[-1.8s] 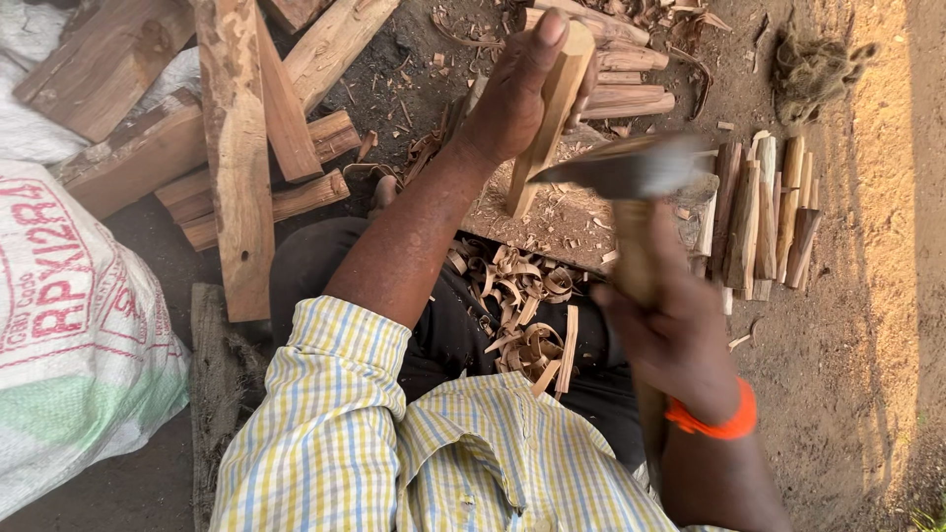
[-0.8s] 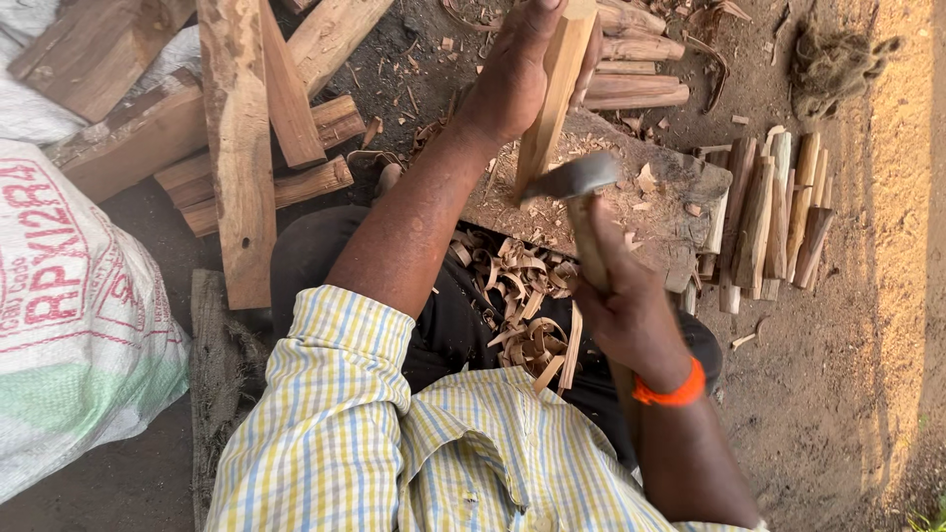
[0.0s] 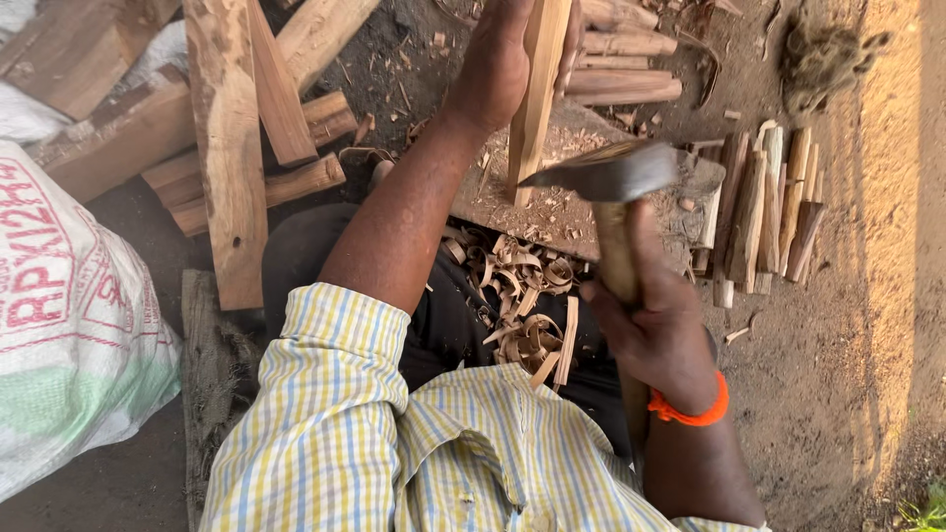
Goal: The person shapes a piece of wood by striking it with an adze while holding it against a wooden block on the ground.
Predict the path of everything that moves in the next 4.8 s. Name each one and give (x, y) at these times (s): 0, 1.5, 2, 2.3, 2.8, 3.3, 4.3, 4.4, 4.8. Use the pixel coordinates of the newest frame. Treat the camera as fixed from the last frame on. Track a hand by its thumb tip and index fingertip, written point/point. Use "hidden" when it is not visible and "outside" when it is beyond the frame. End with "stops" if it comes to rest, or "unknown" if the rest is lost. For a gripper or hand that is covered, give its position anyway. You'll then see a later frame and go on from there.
steel adze with wooden handle: (616, 251) (687, 237) (755, 260) (609, 232) (622, 219) (617, 228) (588, 245) (587, 234) (728, 238)
pale faceted wooden stick: (538, 86) (555, 99) (561, 104) (555, 107) (550, 90) (537, 88) (530, 85) (538, 94) (545, 110)
left hand: outside/(564, 42) (591, 10)/(624, 33) (585, 9)/(600, 51) (580, 22)/(598, 56) outside/(581, 37) outside/(576, 32) outside outside/(577, 39) (555, 14)/(581, 82)
right hand: (594, 289)/(642, 206) (635, 288)/(694, 191) (664, 295)/(773, 191) (585, 275)/(626, 183) (590, 268)/(632, 181) (598, 272)/(628, 188) (572, 273)/(603, 198) (565, 272)/(606, 188) (659, 278)/(713, 200)

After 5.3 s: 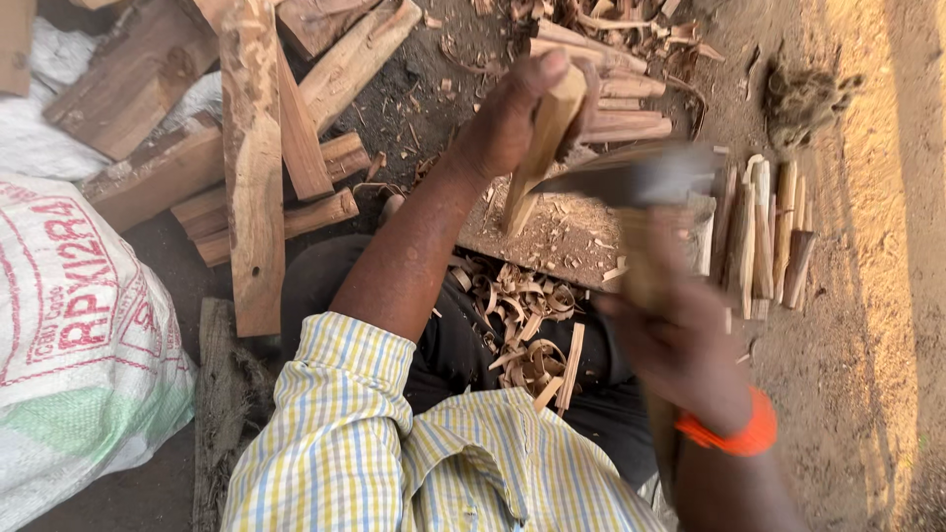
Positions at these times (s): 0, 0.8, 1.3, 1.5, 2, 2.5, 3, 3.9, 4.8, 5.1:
steel adze with wooden handle: (645, 259) (687, 269) (669, 266) (569, 269) (565, 272) (715, 286) (641, 271) (624, 282) (613, 289) (573, 273)
pale faceted wooden stick: (542, 148) (532, 143) (522, 138) (521, 137) (522, 128) (541, 159) (544, 157) (544, 149) (523, 141) (527, 133)
left hand: (547, 66)/(577, 119) (528, 58)/(570, 100) (510, 54)/(562, 92) (504, 43)/(552, 90) (499, 27)/(549, 79) (558, 82)/(582, 132) (551, 68)/(582, 116) (555, 69)/(582, 121) (508, 44)/(553, 93) (519, 29)/(566, 81)
right hand: (610, 296)/(666, 197) (654, 315)/(738, 219) (633, 303)/(688, 216) (557, 303)/(574, 224) (553, 307)/(577, 235) (658, 312)/(671, 277) (603, 305)/(637, 223) (596, 314)/(625, 236) (596, 313)/(640, 237) (564, 308)/(590, 234)

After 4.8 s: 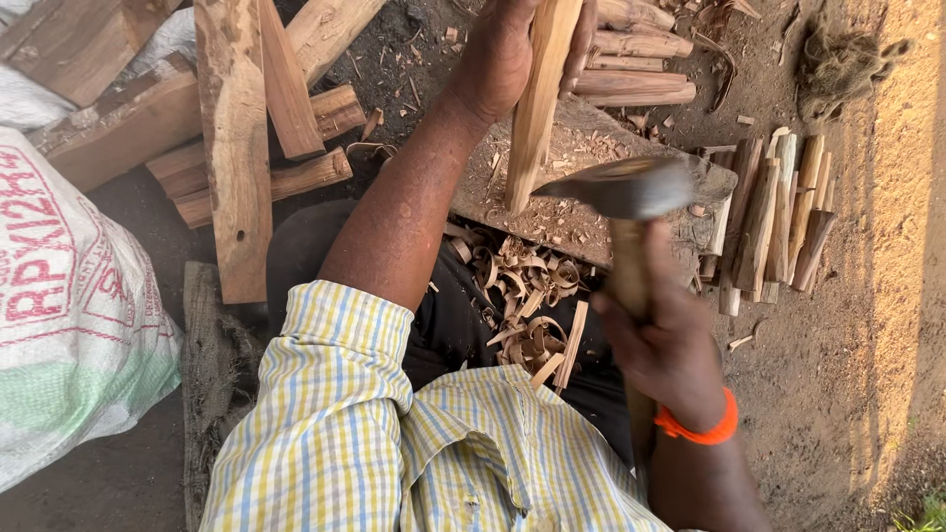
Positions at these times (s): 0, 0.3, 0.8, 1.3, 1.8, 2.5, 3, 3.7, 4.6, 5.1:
steel adze with wooden handle: (628, 266) (581, 245) (670, 228) (612, 228) (597, 233) (688, 242) (616, 246) (672, 235) (646, 244) (588, 232)
pale faceted wooden stick: (538, 96) (543, 88) (556, 112) (550, 99) (544, 96) (533, 88) (531, 85) (555, 118) (548, 99) (543, 88)
left hand: outside/(574, 41) outside/(591, 26) (578, 5)/(610, 62) outside/(595, 63) outside/(588, 46) outside/(570, 31) outside/(571, 31) (585, 15)/(604, 71) outside/(601, 24) outside/(589, 22)
right hand: (607, 289)/(663, 211) (570, 282)/(602, 204) (640, 275)/(669, 203) (586, 267)/(628, 177) (575, 272)/(605, 188) (649, 275)/(735, 187) (600, 278)/(652, 201) (627, 279)/(638, 253) (610, 273)/(633, 218) (583, 272)/(617, 186)

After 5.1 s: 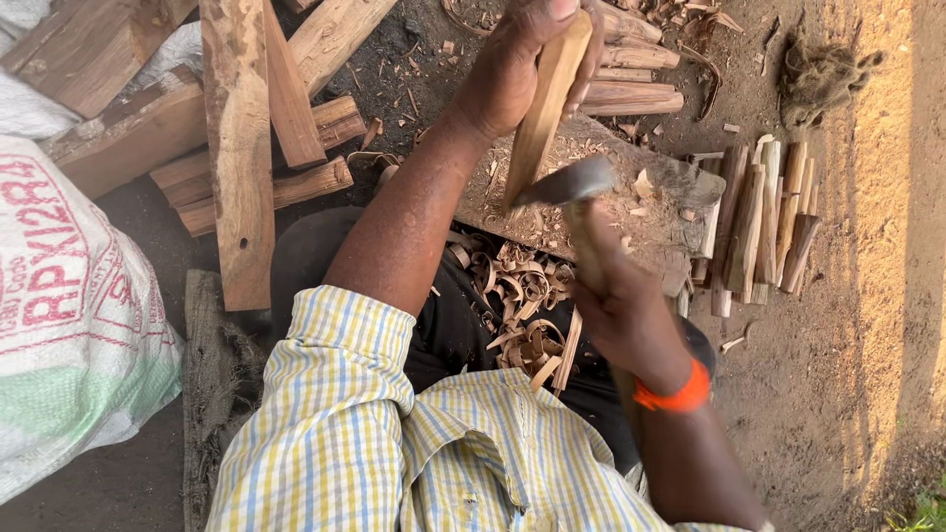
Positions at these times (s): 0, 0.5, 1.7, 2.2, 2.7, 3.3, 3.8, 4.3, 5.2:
steel adze with wooden handle: (588, 247) (569, 253) (607, 240) (614, 241) (586, 252) (636, 245) (626, 262) (638, 261) (611, 243)
pale faceted wooden stick: (545, 109) (541, 106) (556, 124) (559, 124) (544, 120) (538, 97) (522, 106) (540, 129) (554, 124)
left hand: (556, 11)/(589, 48) (542, 1)/(575, 47) (583, 24)/(603, 86) (580, 20)/(605, 78) (548, 7)/(579, 63) (502, 10)/(554, 68) (491, 2)/(550, 63) outside/(578, 70) (580, 21)/(604, 73)
right hand: (583, 285)/(616, 203) (566, 288)/(580, 207) (595, 288)/(621, 210) (591, 284)/(627, 193) (578, 286)/(604, 208) (618, 300)/(658, 221) (608, 300)/(647, 227) (607, 298)/(634, 221) (592, 283)/(626, 198)

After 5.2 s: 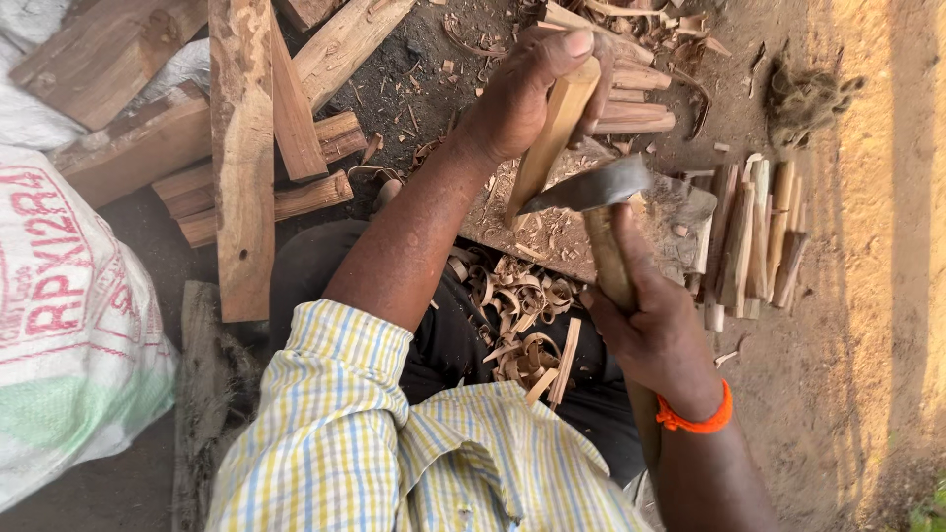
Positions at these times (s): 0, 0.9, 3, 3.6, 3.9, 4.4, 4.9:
steel adze with wooden handle: (608, 256) (586, 259) (594, 268) (618, 247) (664, 271) (625, 263) (595, 253)
pale faceted wooden stick: (551, 140) (545, 125) (530, 107) (551, 141) (555, 144) (555, 139) (561, 146)
left hand: (577, 44)/(600, 92) (547, 24)/(587, 66) (534, 28)/(541, 12) (584, 59)/(594, 94) (585, 61)/(591, 96) (583, 50)/(589, 86) (590, 52)/(582, 91)
right hand: (590, 294)/(621, 212) (570, 293)/(591, 214) (580, 306)/(606, 236) (620, 289)/(687, 204) (629, 301)/(699, 226) (605, 298)/(643, 215) (581, 294)/(603, 218)

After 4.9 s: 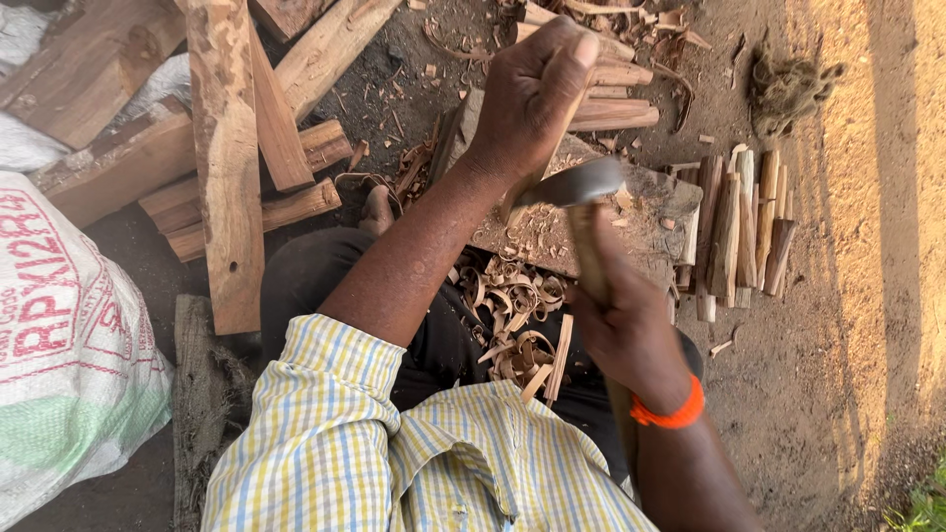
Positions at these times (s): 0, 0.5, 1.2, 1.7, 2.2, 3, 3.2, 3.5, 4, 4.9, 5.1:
steel adze with wooden handle: (590, 251) (596, 251) (666, 262) (672, 270) (673, 278) (606, 267) (709, 288) (591, 261) (593, 260) (653, 278) (649, 282)
pale faceted wooden stick: (553, 145) (545, 139) (540, 145) (540, 148) (545, 144) (536, 155) (538, 149) (532, 150) (545, 126) (553, 103) (496, 120)
left hand: (579, 49)/(573, 89) (569, 54)/(585, 100) (572, 63)/(593, 93) (572, 61)/(595, 103) (575, 55)/(598, 96) (567, 48)/(583, 100) (567, 46)/(595, 94) (558, 44)/(572, 105) (559, 18)/(583, 75) (564, 133)/(557, 113) (522, 114)/(500, 101)
right hand: (577, 293)/(597, 217) (581, 292)/(609, 214) (630, 307)/(679, 218) (640, 312)/(701, 222) (641, 320)/(698, 243) (580, 305)/(606, 228) (665, 316)/(740, 222) (582, 298)/(602, 219) (579, 303)/(602, 221) (622, 302)/(689, 249) (618, 306)/(684, 248)

